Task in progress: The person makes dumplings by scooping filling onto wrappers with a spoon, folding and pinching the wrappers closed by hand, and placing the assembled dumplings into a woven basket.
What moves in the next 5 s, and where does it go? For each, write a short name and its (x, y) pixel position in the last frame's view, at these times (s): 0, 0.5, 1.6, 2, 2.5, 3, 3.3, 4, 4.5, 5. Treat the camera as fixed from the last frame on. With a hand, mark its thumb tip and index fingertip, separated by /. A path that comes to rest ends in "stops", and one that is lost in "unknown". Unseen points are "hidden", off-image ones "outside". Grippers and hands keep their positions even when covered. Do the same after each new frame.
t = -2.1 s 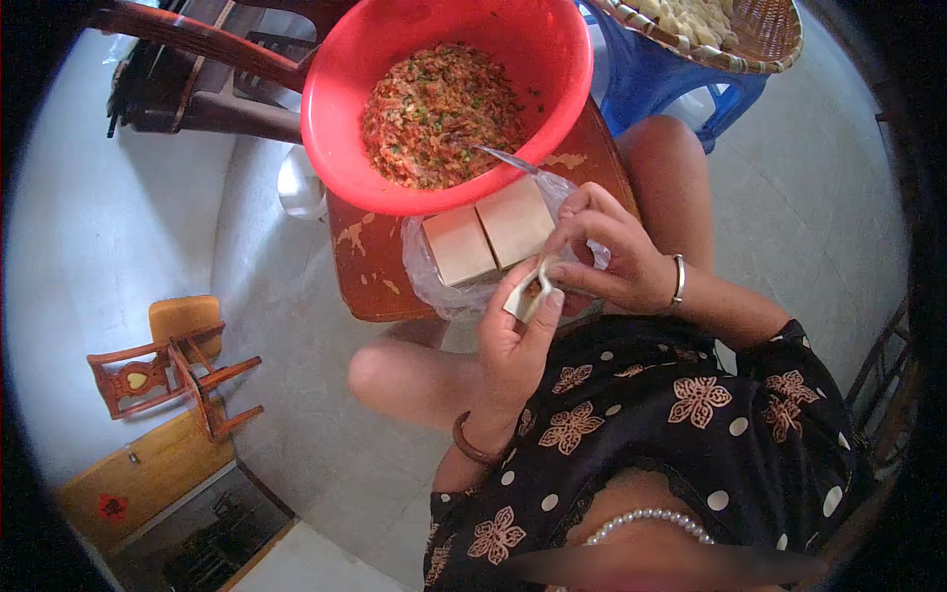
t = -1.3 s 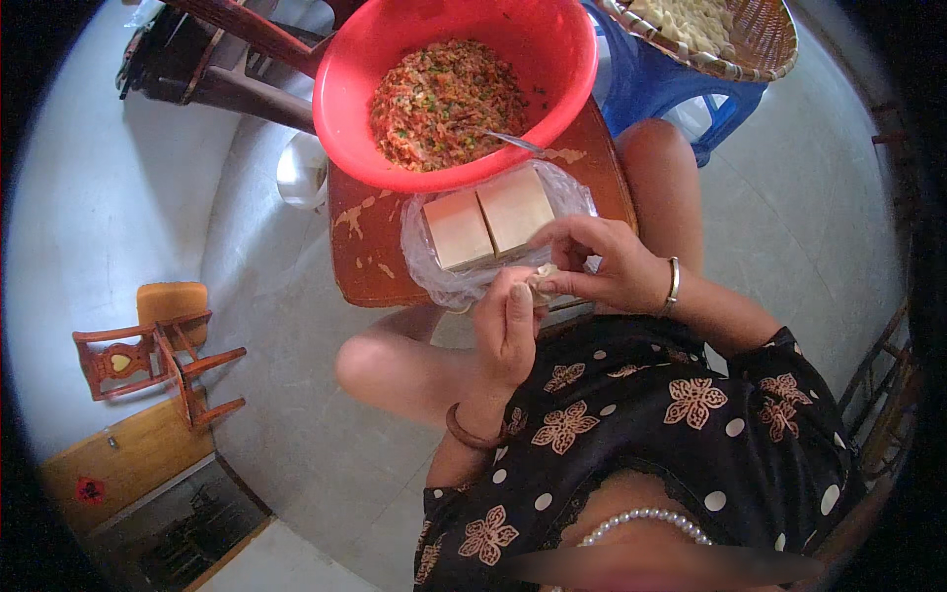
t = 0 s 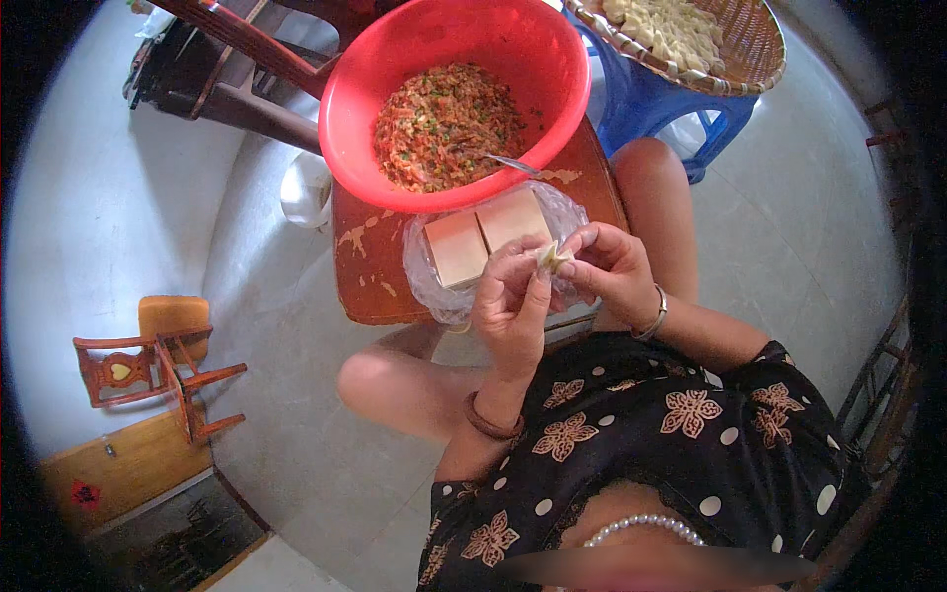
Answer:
dumpling wrapper with filling: (549, 259) (555, 265) (599, 232) (730, 68) hidden hidden hidden hidden hidden hidden
dumpling wrapper with filling: (512, 218) (512, 218) (512, 218) (512, 218) (512, 218) (512, 218) (501, 238) (504, 238) (499, 231) (497, 232)
left hand: (541, 270)/(536, 255) (542, 279)/(544, 262) (514, 236)/(560, 217) (518, 248)/(564, 237) (521, 281)/(552, 258) (441, 321)/(462, 331) (455, 308)/(482, 315) (495, 292)/(488, 281) (508, 270)/(500, 253) (507, 269)/(500, 249)
right hand: (565, 270)/(564, 262) (561, 274)/(566, 256) (624, 228)/(622, 212) (727, 52)/(742, 58) (717, 52)/(722, 41) (549, 259)/(548, 239) (549, 255)/(548, 237) (545, 240)/(552, 231) stops

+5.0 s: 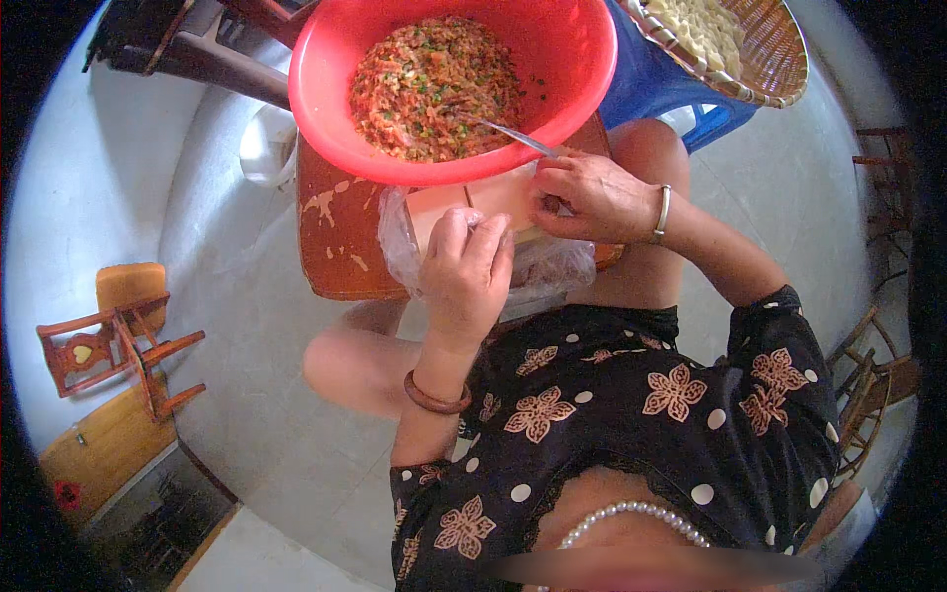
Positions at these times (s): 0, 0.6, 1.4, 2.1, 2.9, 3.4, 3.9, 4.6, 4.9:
dumpling wrapper with filling: (505, 200) (506, 202) (471, 259) (455, 245) (449, 245) (448, 239) (448, 202) (435, 232) (428, 232)
metal spoon: (519, 138) (519, 138) (476, 69) (487, 132) (510, 144) (503, 118) (533, 154) (527, 228) (517, 224)
left hand: (506, 239)/(501, 217) (511, 229)/(513, 209) (438, 269)/(452, 245) (431, 248)/(443, 222) (413, 248)/(434, 222) (407, 232)/(428, 204) (430, 217)/(432, 172) (413, 258)/(420, 187) (414, 255)/(428, 181)
right hand: (544, 216)/(549, 201) (543, 222)/(554, 209) (536, 108)/(507, 77) (538, 164)/(514, 136) (557, 172)/(558, 149) (570, 90)/(554, 105) (678, 133)/(627, 135) (644, 262)/(607, 257) (628, 267)/(597, 254)

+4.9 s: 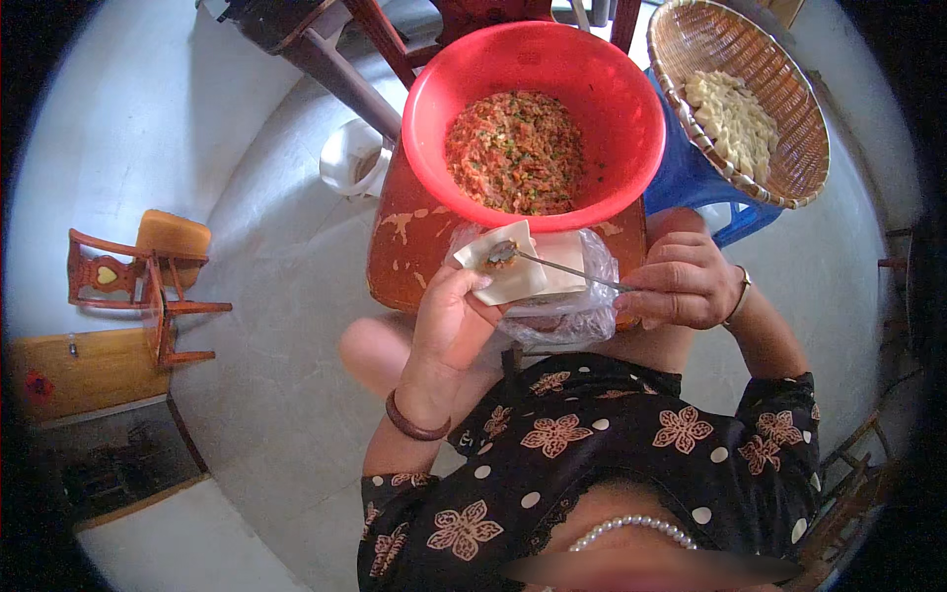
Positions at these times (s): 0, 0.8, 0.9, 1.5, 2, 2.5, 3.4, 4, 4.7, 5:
dumpling wrapper with filling: (500, 263) (490, 255) (492, 257) (547, 282) (547, 286) (563, 306) (562, 299) stops
metal spoon: (567, 271) (562, 186) (552, 194) (574, 212) stops
left hand: (485, 279)/(505, 227) (481, 282)/(489, 223) (482, 276)/(489, 222) (535, 283)/(546, 243) (537, 283)/(548, 255) (552, 293)/(566, 276) (551, 304)/(553, 290) (556, 303)/(542, 265) (564, 309)/(569, 298) (555, 302)/(560, 294)
right hand: (642, 316)/(620, 299) (597, 224)/(579, 203) (579, 221)/(565, 205) (584, 295)/(574, 248) (588, 294)/(577, 265) (582, 291)/(589, 278) (578, 313)/(575, 294) (586, 297)/(582, 290) (575, 303)/(583, 282) (579, 303)/(581, 290)

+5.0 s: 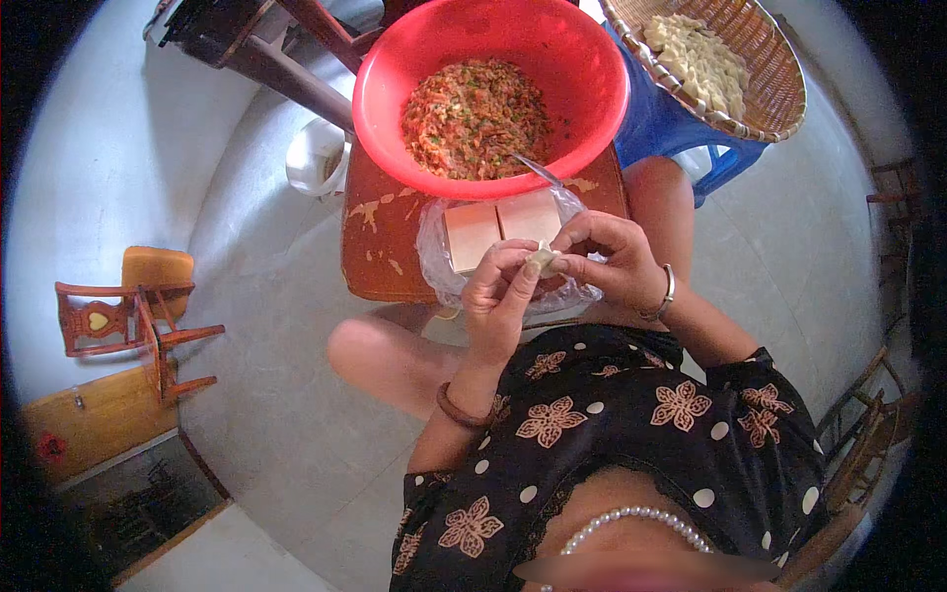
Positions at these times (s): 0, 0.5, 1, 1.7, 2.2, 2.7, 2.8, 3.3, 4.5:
dumpling wrapper with filling: (543, 259) (552, 272) (553, 250) (760, 76) (744, 92) hidden hidden hidden hidden
dumpling wrapper with filling: hidden hidden hidden hidden hidden (522, 228) (522, 228) (528, 209) (530, 203)
left hand: (532, 268)/(536, 259) (534, 265)/(543, 258) (509, 242)/(543, 226) (489, 258)/(518, 245) (505, 246)/(532, 242) (439, 278)/(457, 259) (474, 288)/(483, 270) (557, 286)/(552, 266) (549, 251)/(545, 212)
right hand: (558, 266)/(558, 252) (562, 279)/(560, 259) (565, 260)/(564, 242) (765, 73)/(767, 82) (755, 90)/(759, 94) (742, 96)/(741, 87) (675, 177)/(675, 164) (567, 227)/(565, 209) (568, 239)/(568, 226)

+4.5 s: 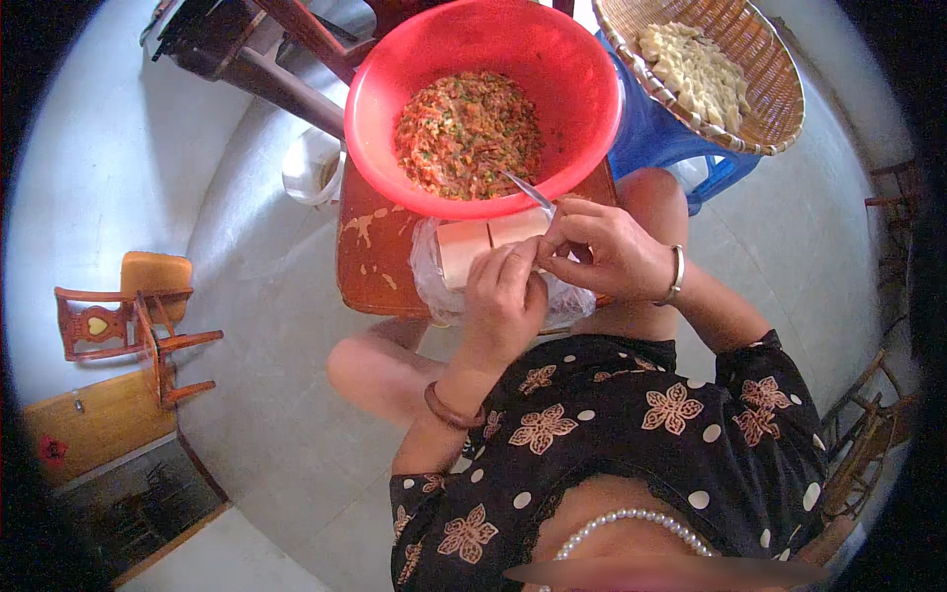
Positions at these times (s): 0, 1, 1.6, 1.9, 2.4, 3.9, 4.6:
dumpling wrapper with filling: (519, 231) (513, 290) (492, 284) (487, 282) (459, 271) (462, 203) (455, 208)
metal spoon: (527, 189) (503, 149) (487, 154) (495, 169) (504, 184) (541, 214) (574, 170)
left hand: (537, 275)/(534, 239) (479, 267)/(504, 262) (476, 271)/(490, 253) (467, 268)/(483, 252) (434, 259)/(450, 242) (435, 194)/(462, 172) (407, 194)/(449, 172)
right hand: (554, 266)/(555, 253) (544, 185)/(521, 166) (525, 189)/(495, 163) (539, 207)/(515, 185) (530, 200)/(520, 187) (630, 262)/(597, 246) (626, 209)/(610, 178)

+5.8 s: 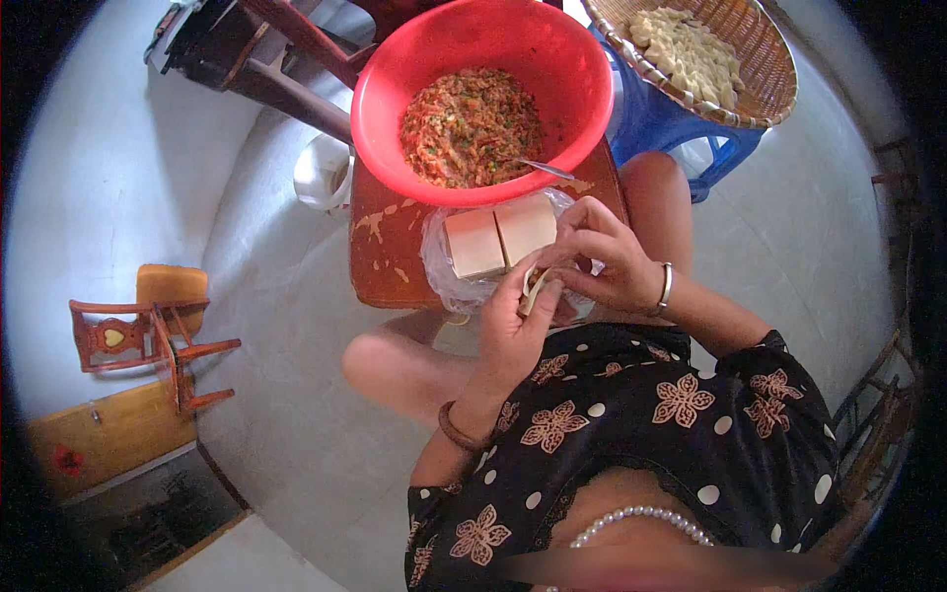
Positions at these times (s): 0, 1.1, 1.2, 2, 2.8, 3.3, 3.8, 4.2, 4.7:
dumpling wrapper with filling: (534, 289) (558, 262) (557, 259) (572, 257) (568, 258) (573, 256) (568, 254) (717, 116) (738, 89)
left hand: (553, 281)/(552, 250) (555, 275)/(552, 260) (550, 269)/(546, 254) (564, 268)/(558, 255) (552, 260)/(563, 252) (559, 249)/(565, 246) (552, 246)/(573, 241) (525, 254)/(556, 240) (519, 260)/(550, 252)
right hand: (559, 282)/(546, 255) (574, 275)/(566, 257) (574, 275)/(569, 255) (577, 266)/(576, 249) (577, 268)/(578, 246) (586, 262)/(587, 247) (583, 273)/(575, 243) (723, 109)/(730, 115) (742, 90)/(756, 98)

